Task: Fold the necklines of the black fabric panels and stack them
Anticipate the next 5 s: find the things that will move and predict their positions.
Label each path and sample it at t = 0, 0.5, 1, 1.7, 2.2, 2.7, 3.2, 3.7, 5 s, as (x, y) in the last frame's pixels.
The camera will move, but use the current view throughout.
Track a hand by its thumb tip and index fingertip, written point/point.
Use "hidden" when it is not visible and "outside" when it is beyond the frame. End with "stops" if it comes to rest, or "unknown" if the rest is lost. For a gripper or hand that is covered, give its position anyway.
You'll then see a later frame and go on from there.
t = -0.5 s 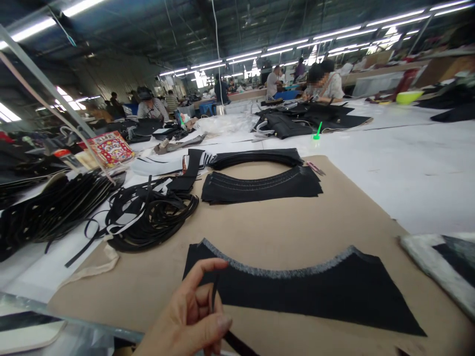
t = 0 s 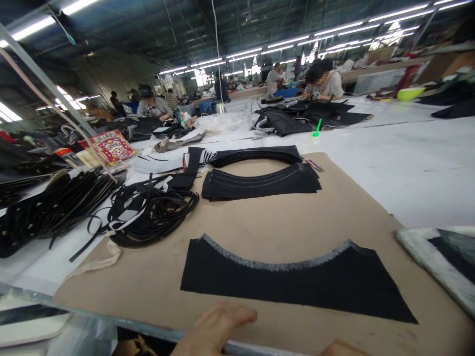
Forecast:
black fabric panel with curved neckline: (289, 289) (289, 289) (289, 289) (283, 279) (285, 280) (285, 280) (284, 279) (286, 279) (293, 281)
thin black strip: (263, 322) (285, 320) (281, 279) (281, 272) stops

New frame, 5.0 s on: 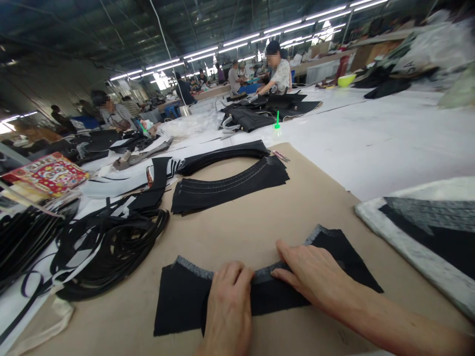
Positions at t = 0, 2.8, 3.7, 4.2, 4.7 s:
black fabric panel with curved neckline: (266, 296) (279, 289) (261, 292) stops
thin black strip: (263, 279) (269, 275) (251, 280) stops
left hand: (243, 285)/(257, 280) (268, 294)/(270, 273) (214, 278)/(214, 277) (205, 283)/(211, 282) (204, 283)/(211, 283)
right hand: (279, 270)/(278, 254) (299, 247)/(297, 250) (282, 284)/(253, 285) stops

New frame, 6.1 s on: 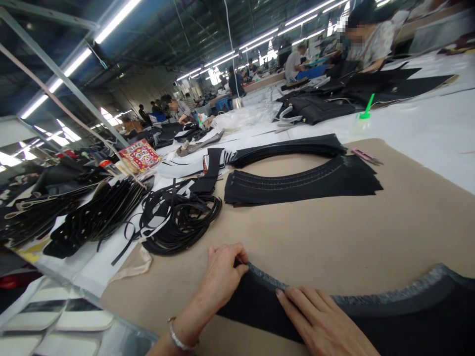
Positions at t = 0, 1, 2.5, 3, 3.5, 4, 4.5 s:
black fabric panel with curved neckline: (345, 321) (334, 320) (325, 317) (301, 310) (249, 309) (265, 315) (306, 312)
thin black strip: (334, 308) (319, 306) (316, 306) (301, 304) hidden hidden hidden
left hand: (243, 267)/(247, 265) (231, 257)/(236, 255) (221, 259)/(232, 256) (221, 265)/(232, 260) (220, 261)/(230, 253) (227, 255)/(235, 258) (231, 253)/(237, 261)
right hand: (305, 320)/(279, 297) (271, 300)/(256, 283) (269, 296)/(253, 280) (245, 267)/(237, 269) (243, 260)/(237, 254) (245, 261)/(240, 259) (247, 265)/(240, 265)

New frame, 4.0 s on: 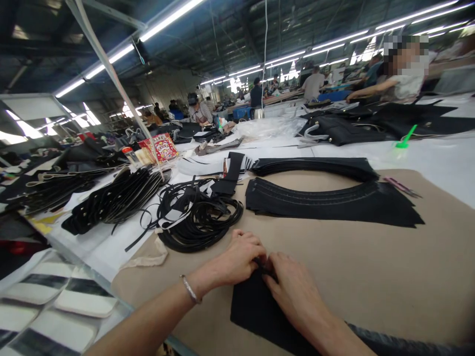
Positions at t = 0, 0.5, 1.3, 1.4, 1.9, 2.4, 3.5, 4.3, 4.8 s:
black fabric panel with curved neckline: (297, 338) (348, 345) (343, 341) (341, 339) (341, 337) (337, 334) outside outside outside
left hand: (254, 264)/(263, 268) (257, 262)/(264, 272) (244, 264)/(257, 269) (243, 270)/(258, 271) (238, 278)/(259, 272) (238, 281)/(258, 270) (265, 282)/(280, 284) (267, 297)/(292, 294) (265, 304)/(297, 304)
right hand: (271, 274)/(265, 270) (274, 279)/(265, 277) (280, 297)/(261, 277) (281, 298)/(260, 274) (277, 296)/(255, 268) (265, 289)/(249, 260) (291, 302)/(282, 295) (308, 310)/(296, 311) (332, 327)/(318, 334)

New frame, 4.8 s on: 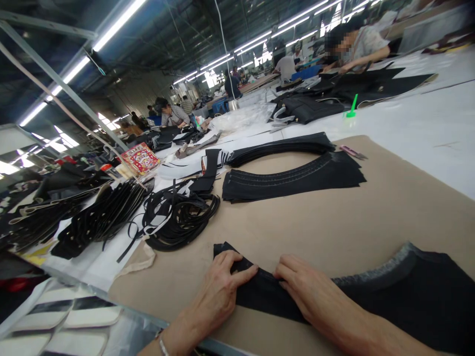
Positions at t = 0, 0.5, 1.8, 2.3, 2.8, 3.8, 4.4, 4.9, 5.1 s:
black fabric panel with curved neckline: (327, 300) (326, 305) (318, 325) (322, 327) (314, 331) (317, 333) (325, 334) (324, 335) (330, 339)
left hand: (234, 275)/(259, 269) (263, 293)/(280, 277) (268, 309)/(291, 294) (280, 308)/(302, 297) (277, 310)/(299, 299) (278, 309)/(303, 293) (304, 326)/(323, 307) (306, 324)/(333, 311) (311, 322)/(338, 314)
right hand: (286, 280)/(276, 287) (288, 281)/(282, 290) (313, 303)/(312, 317) (332, 312)/(323, 322) (318, 310)/(310, 316) (335, 318)/(325, 325) (355, 321)/(355, 336) (375, 327)/(372, 339) (378, 329)/(379, 342)

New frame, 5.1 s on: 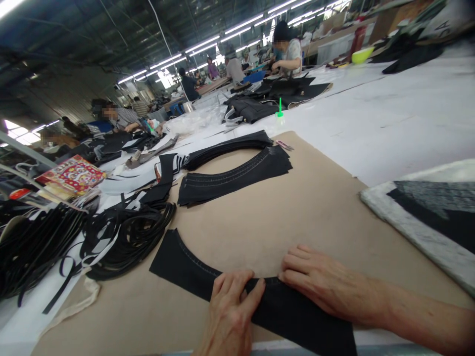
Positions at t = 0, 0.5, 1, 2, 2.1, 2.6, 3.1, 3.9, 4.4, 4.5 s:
black fabric panel with curved neckline: (261, 304) (257, 303) (257, 304) (256, 302) (253, 301) (253, 298) (249, 297) (248, 299) stops
left hand: (247, 296)/(267, 281) (254, 308)/(270, 289) (257, 303)/(270, 281) (271, 304)/(283, 279) (270, 305)/(283, 279) (271, 300)/(290, 277) (279, 299)/(298, 272) (288, 295)/(311, 270) (290, 292)/(309, 268) (291, 289)/(308, 266)
right hand: (293, 282)/(294, 291) (293, 283)/(292, 292) (293, 282)/(292, 291) (292, 282)/(296, 291) (293, 280)/(298, 290) (307, 276)/(314, 288) (319, 274)/(324, 285) (357, 276)/(325, 271) (344, 273)/(328, 265) (342, 276)/(332, 269)

